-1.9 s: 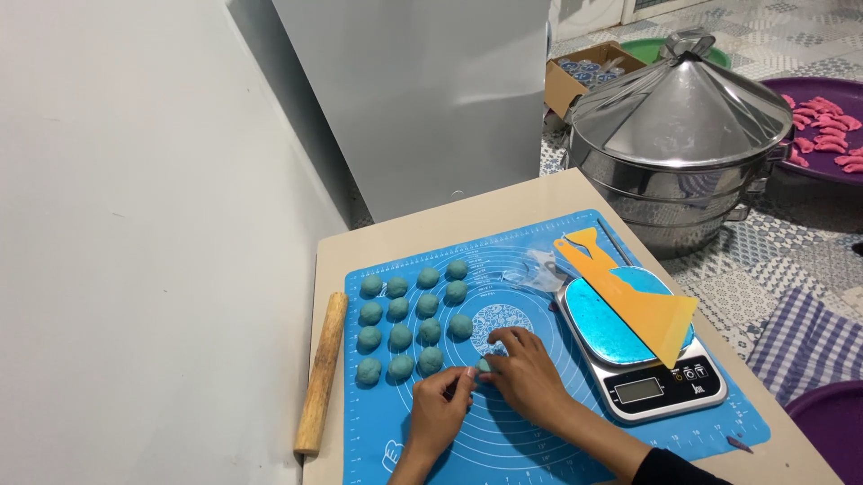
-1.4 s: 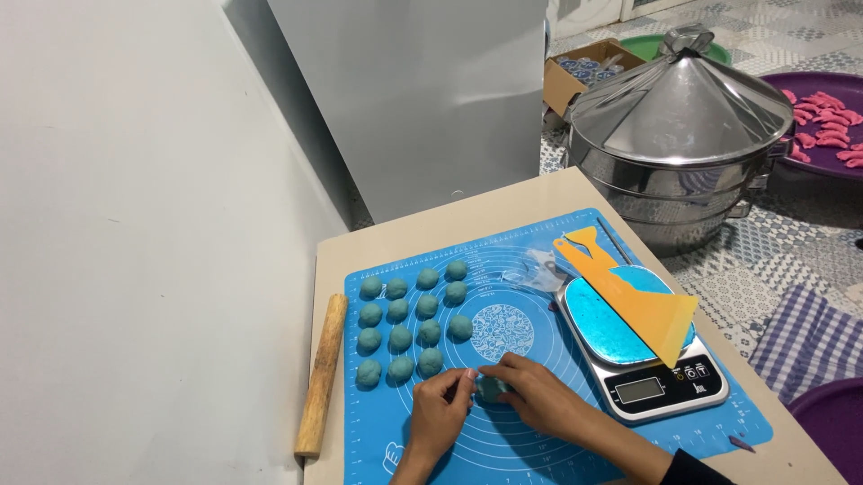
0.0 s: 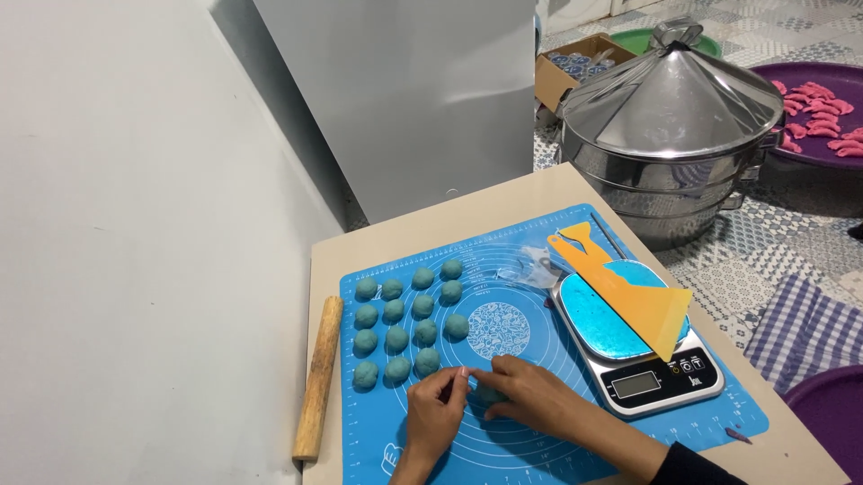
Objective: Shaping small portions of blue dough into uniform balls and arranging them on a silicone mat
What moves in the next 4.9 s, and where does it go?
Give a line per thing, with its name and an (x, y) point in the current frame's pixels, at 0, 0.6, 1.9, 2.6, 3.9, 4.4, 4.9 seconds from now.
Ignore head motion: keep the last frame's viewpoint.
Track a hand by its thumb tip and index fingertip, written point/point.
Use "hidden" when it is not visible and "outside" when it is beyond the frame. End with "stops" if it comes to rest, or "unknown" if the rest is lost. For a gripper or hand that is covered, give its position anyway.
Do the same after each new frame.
right hand: (490, 417)/(469, 374) (494, 400)/(472, 373) (495, 405)/(482, 389) (482, 419)/(471, 391) (498, 400)/(475, 369) (483, 418)/(471, 373) (495, 406)/(473, 389)

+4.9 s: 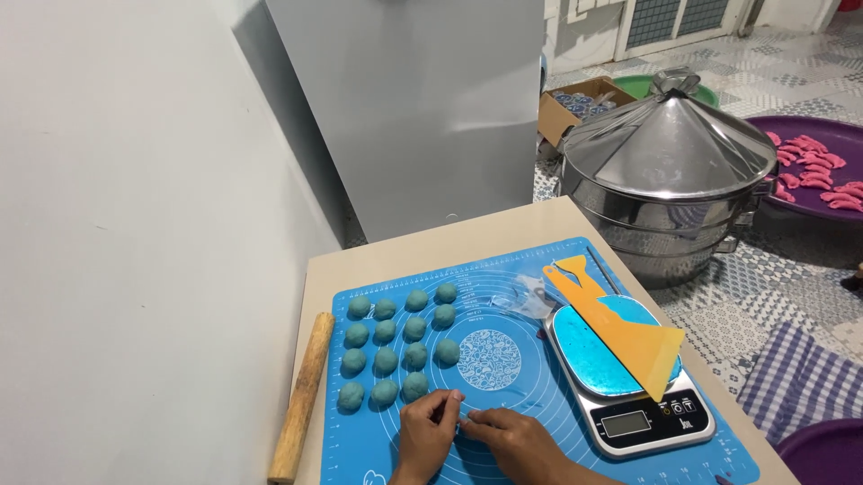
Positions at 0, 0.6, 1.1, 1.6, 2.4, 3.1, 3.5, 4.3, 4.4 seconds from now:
blue dough ball: (470, 428) (468, 430) (471, 439) (468, 453) (473, 436) (473, 437) (481, 416) (481, 426) (481, 427)
right hand: (481, 440)/(460, 419) (479, 451)/(461, 443) (472, 458)/(468, 438) (472, 477)/(453, 442) (491, 461)/(461, 414) (478, 446)/(468, 436) (479, 437)/(477, 398) (477, 441)/(476, 418) (480, 432)/(477, 419)

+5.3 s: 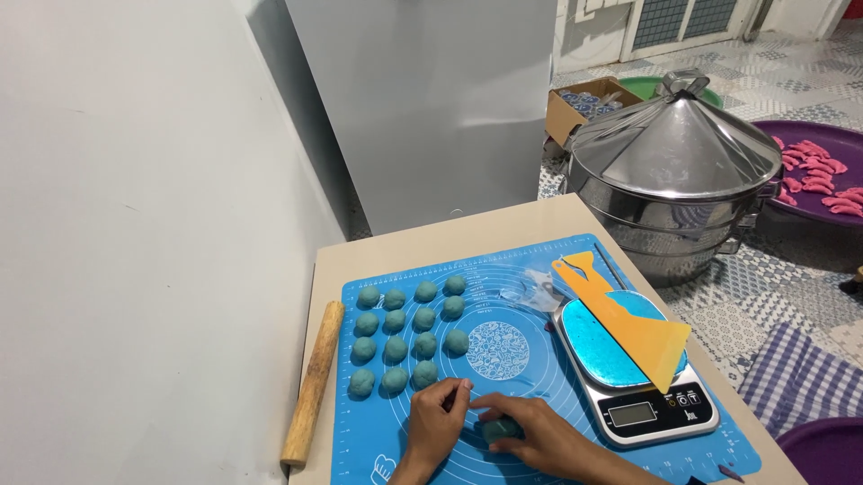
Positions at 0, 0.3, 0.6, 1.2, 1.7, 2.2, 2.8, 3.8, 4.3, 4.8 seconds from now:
blue dough ball: (500, 430) (500, 424) (500, 417) (493, 402) (492, 411) (488, 413) (487, 418) (484, 461) stops
left hand: (469, 384)/(473, 391) (469, 384)/(471, 396) (468, 384)/(472, 392) (491, 411)/(491, 393) (482, 394)/(481, 411) (475, 387)/(477, 406) (475, 388)/(470, 413) stops
right hand: (489, 450)/(470, 411) (493, 440)/(475, 433) (496, 450)/(480, 399) (491, 418)/(485, 389) (488, 422)/(481, 399) (488, 427)/(480, 398) (500, 429)/(492, 415) (497, 476)/(473, 452) outside/(465, 449) (496, 473)/(477, 455)

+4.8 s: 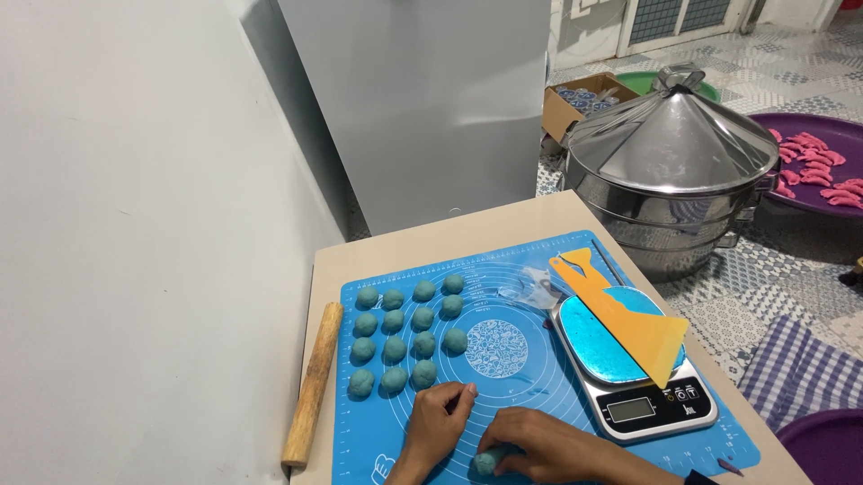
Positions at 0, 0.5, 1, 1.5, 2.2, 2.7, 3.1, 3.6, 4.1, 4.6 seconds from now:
blue dough ball: (487, 462) (500, 419) (501, 413) (496, 422) (500, 423) (495, 418) (499, 419) (499, 415) (494, 407) (501, 401)
right hand: (497, 470)/(477, 453) (507, 442)/(480, 405) (493, 426)/(486, 418) (499, 436)/(478, 416) (492, 437)/(480, 419) (492, 428)/(479, 418) (492, 436)/(479, 411) (489, 427)/(487, 415) (497, 418)/(479, 391) (494, 408)/(490, 396)

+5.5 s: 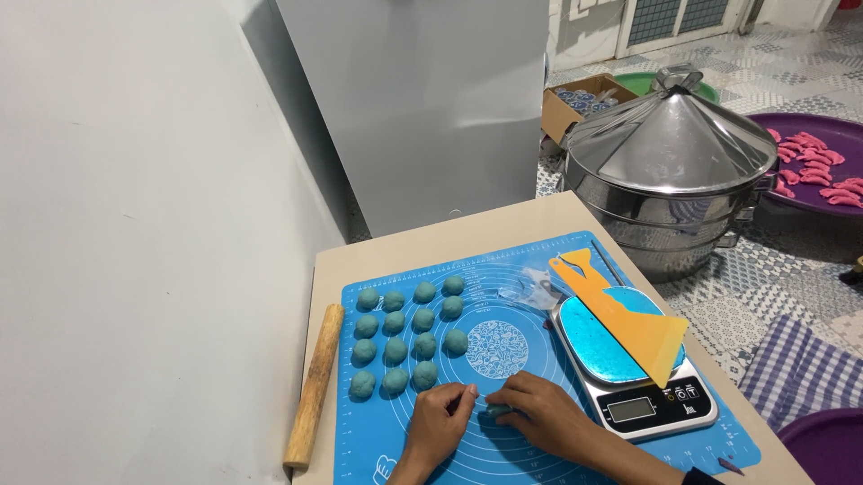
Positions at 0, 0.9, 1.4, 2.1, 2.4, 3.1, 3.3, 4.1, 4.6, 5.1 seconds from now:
right hand: (500, 419)/(486, 399) (499, 420)/(491, 406) (497, 413)/(482, 393) (498, 413)/(481, 377) (501, 401)/(490, 387) (503, 447)/(488, 406) (503, 431)/(489, 410) (506, 429)/(485, 418) (496, 431)/(486, 410) (496, 418)/(486, 406)

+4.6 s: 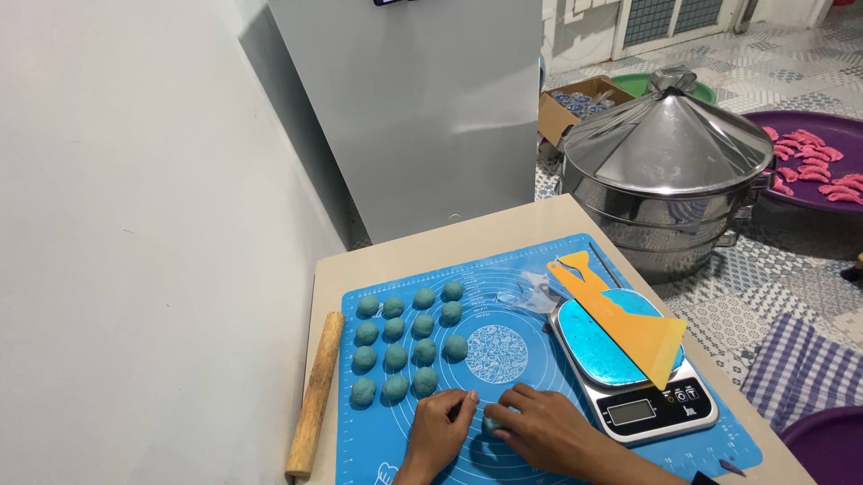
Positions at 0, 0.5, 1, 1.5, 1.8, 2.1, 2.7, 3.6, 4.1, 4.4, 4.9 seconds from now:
blue dough ball: (494, 423) (493, 419) (500, 415) (494, 426) (498, 426) hidden hidden (507, 419) (508, 414) (543, 394) (561, 404)
right hand: (497, 436)/(487, 414) (498, 423)/(487, 410) (497, 425)/(490, 410) (499, 428)/(491, 419) (491, 428)/(489, 419) (489, 443)/(477, 418) (493, 436)/(487, 428) (506, 447)/(485, 402) (499, 429)/(493, 411) (535, 374)/(528, 386) (537, 343)/(546, 387)

